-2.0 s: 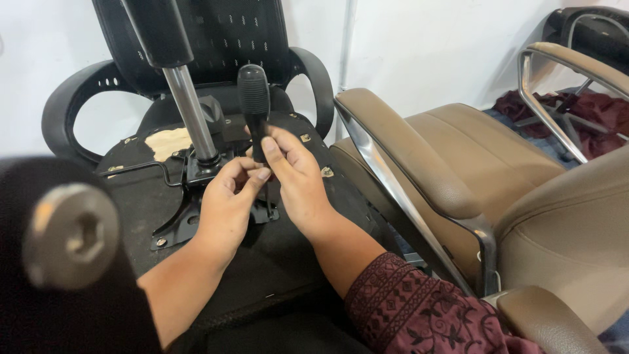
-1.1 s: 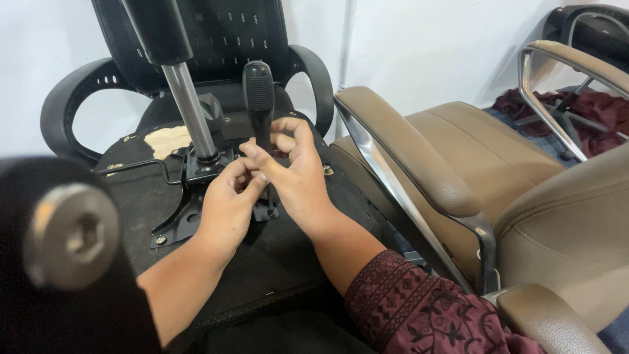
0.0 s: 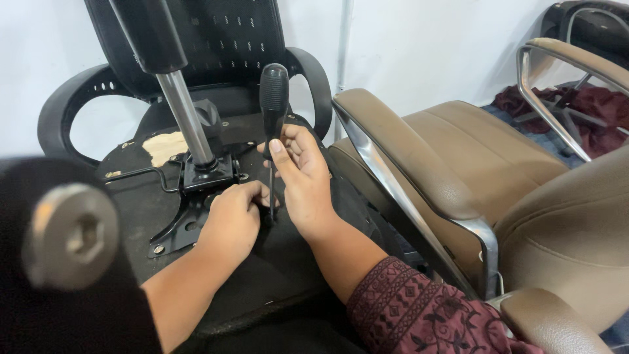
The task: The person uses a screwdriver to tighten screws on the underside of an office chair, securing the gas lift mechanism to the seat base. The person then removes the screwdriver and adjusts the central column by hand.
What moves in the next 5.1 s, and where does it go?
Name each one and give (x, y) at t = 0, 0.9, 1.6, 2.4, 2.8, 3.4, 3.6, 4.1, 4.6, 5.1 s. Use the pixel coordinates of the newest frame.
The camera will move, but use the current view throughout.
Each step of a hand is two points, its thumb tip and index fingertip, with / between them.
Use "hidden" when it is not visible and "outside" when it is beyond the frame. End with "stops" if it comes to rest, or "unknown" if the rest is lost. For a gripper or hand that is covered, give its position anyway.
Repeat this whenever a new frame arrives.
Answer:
black-handled screwdriver: (273, 136) (268, 138) (258, 146) (255, 141) (249, 143) (263, 142) (263, 141) (259, 142) (254, 142) (261, 143)
left hand: (250, 205)/(265, 199) (254, 202)/(266, 197) (253, 177)/(261, 164) (258, 178)/(265, 174) (255, 175)/(263, 171) (245, 159)/(269, 158) (255, 169)/(272, 157) (254, 166)/(270, 159) (251, 164)/(268, 164) (253, 167)/(274, 161)
right hand: (275, 142)/(270, 131) (274, 145)/(265, 133) (271, 146)/(248, 142) (260, 148)/(259, 141) (254, 155)/(247, 140) (261, 145)/(258, 140) (263, 144)/(257, 139) (252, 154)/(257, 140) (264, 145)/(257, 124) (256, 152)/(262, 132)

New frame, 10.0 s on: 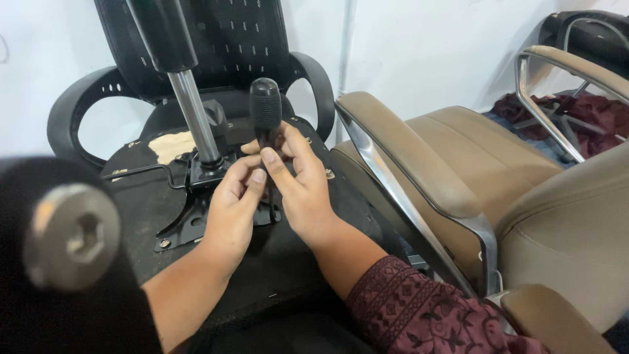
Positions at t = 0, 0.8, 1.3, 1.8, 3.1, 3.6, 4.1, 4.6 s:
black-handled screwdriver: (267, 144) (263, 148) (256, 149) (219, 167) (194, 165) (182, 166) stops
small metal screw: (275, 216) (275, 216) hidden hidden (202, 245) (203, 243) (198, 248) (200, 249)
left hand: (264, 170)/(273, 160) (261, 172)/(269, 167) (261, 173)/(257, 158) (222, 196)/(224, 176) (192, 193)/(199, 176) (174, 191)/(175, 189) (177, 193)/(176, 175) (169, 194)/(176, 183)
right hand: (266, 151)/(263, 123) (256, 160)/(263, 136) (254, 158)/(258, 133) (223, 182)/(226, 140) (195, 176)/(193, 164) (195, 181)/(191, 176) (195, 183)/(187, 161) (193, 185)/(188, 174)

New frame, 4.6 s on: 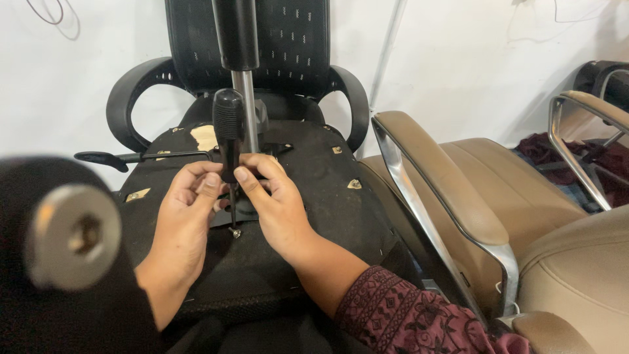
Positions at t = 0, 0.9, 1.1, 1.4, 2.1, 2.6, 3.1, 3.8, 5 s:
black-handled screwdriver: (230, 157) (229, 158) (231, 156) (228, 154) (229, 154) (226, 156) (231, 162) (204, 164) (185, 164)
small metal screw: (235, 232) (237, 234) (239, 232) (238, 230) (229, 232) (230, 238) (231, 237) (229, 233) (221, 233)
left hand: (216, 178)/(221, 169) (218, 179)/(222, 162) (224, 180)/(224, 165) (213, 174)/(230, 169) (214, 176)/(231, 166) (213, 179)/(220, 174) (229, 193)/(221, 174) (178, 146)/(179, 88) (135, 110)/(150, 95)
right hand: (240, 172)/(234, 162) (241, 169)/(238, 159) (234, 175)/(228, 166) (237, 174)/(224, 163) (228, 185)/(226, 161) (227, 188)/(220, 163) (226, 183)/(233, 161) (213, 193)/(223, 166) (203, 203)/(210, 181)

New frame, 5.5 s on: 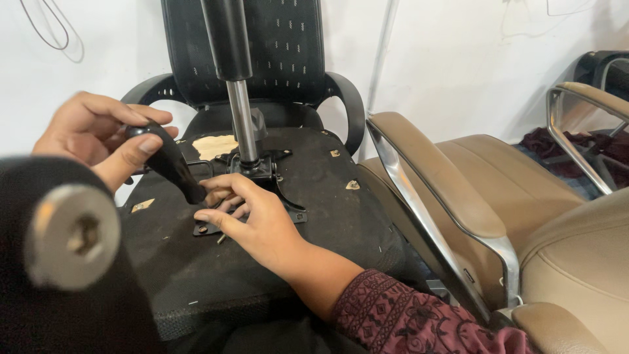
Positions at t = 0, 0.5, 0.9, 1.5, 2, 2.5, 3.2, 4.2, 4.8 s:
black-handled screwdriver: (182, 178) (185, 180) (192, 179) (196, 181) (201, 182) (195, 185) (198, 181) (194, 173) (195, 173)
small metal screw: (221, 238) (217, 237) (218, 238) (213, 238) (209, 237) (205, 237) (202, 236) (217, 237) (219, 238)
left hand: (154, 142)/(143, 122) (166, 158)/(172, 122) (158, 155)/(172, 120) (177, 167)/(175, 126) (187, 183)/(201, 149) (202, 200)/(200, 164) (198, 197)/(203, 156) (197, 192)/(197, 157) (201, 188)/(203, 155)
right hand: (201, 218)/(203, 187) (199, 218)/(206, 189) (208, 208)/(202, 186) (213, 198)/(201, 183) (209, 202)/(202, 187) (203, 219)/(215, 202) (209, 206)/(206, 192) (209, 201)/(201, 176) (210, 200)/(202, 179)

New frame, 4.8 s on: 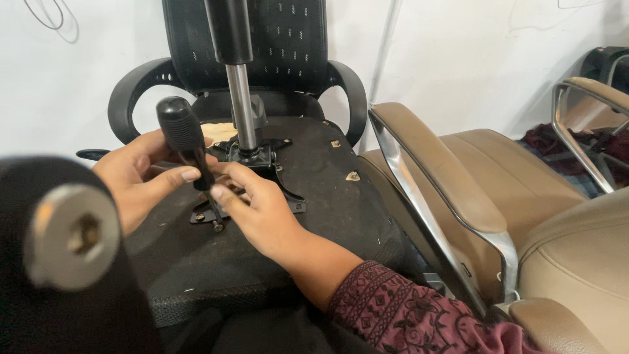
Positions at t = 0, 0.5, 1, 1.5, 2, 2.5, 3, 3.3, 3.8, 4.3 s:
left hand: (201, 176)/(203, 143) (204, 180)/(209, 150) (202, 178)/(215, 150) (197, 181)/(203, 156) (202, 181)/(201, 148) (176, 149)/(175, 97) (180, 151)/(183, 105) (181, 151)/(184, 99) (183, 158)/(196, 114) (196, 170)/(204, 120)
right hand: (210, 189)/(203, 167) (208, 188)/(203, 164) (209, 195)/(210, 167) (211, 189)/(203, 169) (214, 188)/(204, 171) (215, 184)/(211, 156) (206, 194)/(209, 161) (210, 184)/(204, 161) (207, 195)/(199, 168) (213, 189)/(209, 169)

